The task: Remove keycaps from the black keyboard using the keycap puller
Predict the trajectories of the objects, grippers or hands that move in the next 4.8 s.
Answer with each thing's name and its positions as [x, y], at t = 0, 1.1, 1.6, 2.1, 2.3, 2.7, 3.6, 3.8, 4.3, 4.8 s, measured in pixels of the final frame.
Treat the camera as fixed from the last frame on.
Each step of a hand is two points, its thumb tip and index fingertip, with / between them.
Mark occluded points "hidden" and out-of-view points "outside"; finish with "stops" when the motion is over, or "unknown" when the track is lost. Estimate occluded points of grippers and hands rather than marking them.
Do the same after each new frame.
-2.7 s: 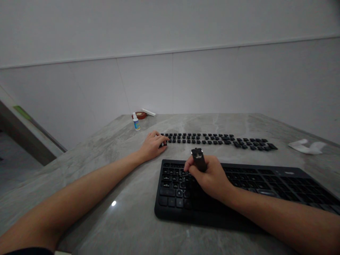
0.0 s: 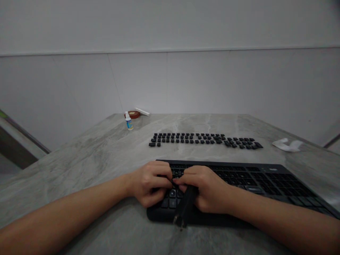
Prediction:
black keycap puller: [185, 206] [179, 205] [176, 196] [177, 209] [176, 202] [175, 198] [179, 176] [181, 174] [181, 170] [180, 175]
right hand: [189, 192]/[175, 188] [190, 190]/[181, 190] [189, 189]/[181, 189] [192, 188]/[179, 187] [192, 190]/[180, 188] [187, 189]/[182, 191] [181, 183]/[190, 191] [180, 181]/[190, 191] [183, 179]/[176, 178] [184, 183]/[182, 185]

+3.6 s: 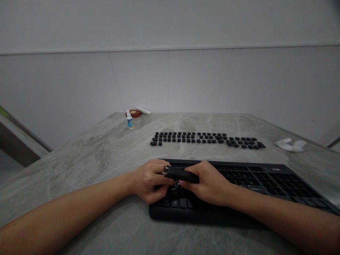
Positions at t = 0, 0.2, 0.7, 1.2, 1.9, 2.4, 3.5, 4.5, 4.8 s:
black keycap puller: [182, 175] [183, 173] [184, 169] [182, 174] [189, 166] [190, 164] [189, 163] [201, 157] [201, 158]
left hand: [166, 184]/[175, 188] [166, 185]/[175, 189] [167, 184]/[176, 189] [167, 185]/[178, 188] [167, 185]/[175, 189] [172, 189]/[184, 190] [183, 190]/[181, 191] [178, 179]/[184, 178] [177, 174]/[178, 174]
right hand: [183, 183]/[193, 190] [182, 180]/[193, 190] [185, 178]/[179, 178] [186, 182]/[184, 185] [187, 179]/[180, 183] [188, 180]/[181, 184] [187, 180]/[182, 186] [196, 170]/[193, 178] [197, 171]/[193, 178]

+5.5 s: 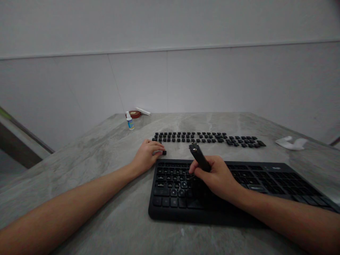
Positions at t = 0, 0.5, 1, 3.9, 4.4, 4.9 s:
black keycap puller: [200, 158] [200, 160] [200, 160] [203, 158] [202, 160] [206, 232]
black keycap: [164, 152] [164, 153] [166, 147] [166, 144] stops
left hand: [161, 151]/[166, 150] [162, 151]/[167, 142] [165, 144]/[169, 137] unknown
right hand: [195, 169]/[192, 176] [195, 169]/[191, 176] [195, 168]/[191, 176] [196, 169]/[191, 175] [196, 171]/[192, 177] [195, 214]/[199, 206]

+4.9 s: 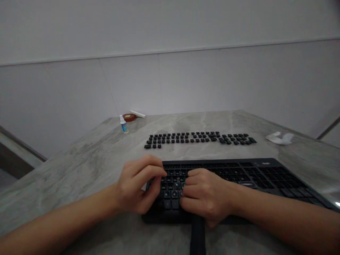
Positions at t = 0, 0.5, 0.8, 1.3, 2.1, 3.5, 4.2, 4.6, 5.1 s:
black keycap puller: [198, 232] [184, 203] [181, 179] [180, 175] [179, 175] [177, 175] [176, 177] [178, 172] [186, 164]
left hand: [158, 178]/[164, 177] [163, 182]/[172, 185] [163, 188]/[172, 191] [164, 188]/[177, 191] stops
right hand: [187, 215]/[191, 206] [191, 196]/[182, 196] [187, 185]/[180, 186] [185, 182]/[186, 187] [186, 183]/[186, 189] [185, 184]/[181, 188] [186, 183]/[181, 182] stops

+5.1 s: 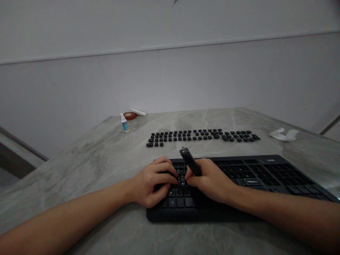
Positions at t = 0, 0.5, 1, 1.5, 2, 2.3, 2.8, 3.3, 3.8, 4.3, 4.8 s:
black keycap puller: [191, 162] [190, 160] [188, 161] [189, 161] [197, 153] [200, 153] [204, 152] [203, 153] stops
black keycap: hidden hidden hidden hidden [188, 181] [187, 180] [177, 171] [171, 141] [169, 146] [167, 143] [166, 143]
left hand: [169, 185]/[183, 187] [172, 194]/[193, 187] [181, 190]/[193, 188] [183, 190]/[190, 189] [185, 189]/[193, 187] [182, 185]/[192, 181] [173, 174]/[180, 175] [170, 144]/[171, 143] [170, 148]/[170, 147] [167, 146]/[170, 136] [166, 146]/[170, 136]
right hand: [190, 179]/[187, 181] [189, 180]/[185, 183] [188, 182]/[184, 185] [186, 182]/[185, 185] [193, 177]/[191, 179] [195, 174]/[194, 175] [195, 171]/[195, 174] [194, 171]/[194, 174] [194, 171]/[193, 174] stops

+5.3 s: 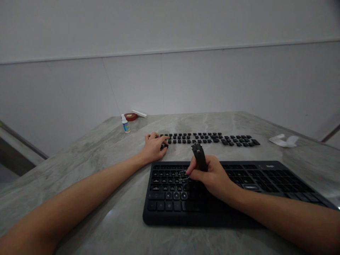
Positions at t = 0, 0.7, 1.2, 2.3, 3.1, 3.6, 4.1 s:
black keycap puller: [200, 157] [200, 158] [207, 155] [213, 170] [189, 213] [182, 209] [178, 209]
black keyboard: [228, 191] [228, 191] [228, 191] [213, 187] stops
left hand: [165, 148]/[170, 139] [166, 148]/[170, 140] [169, 143]/[173, 141] [179, 224]/[191, 169] [178, 164]/[171, 175] [168, 181]/[171, 184] [167, 184]/[166, 186]
right hand: [191, 173]/[189, 176] [190, 173]/[189, 176] [193, 168]/[192, 173] [200, 173]/[198, 181] [189, 195]/[178, 192] [189, 192]/[179, 192] [191, 190]/[175, 185]

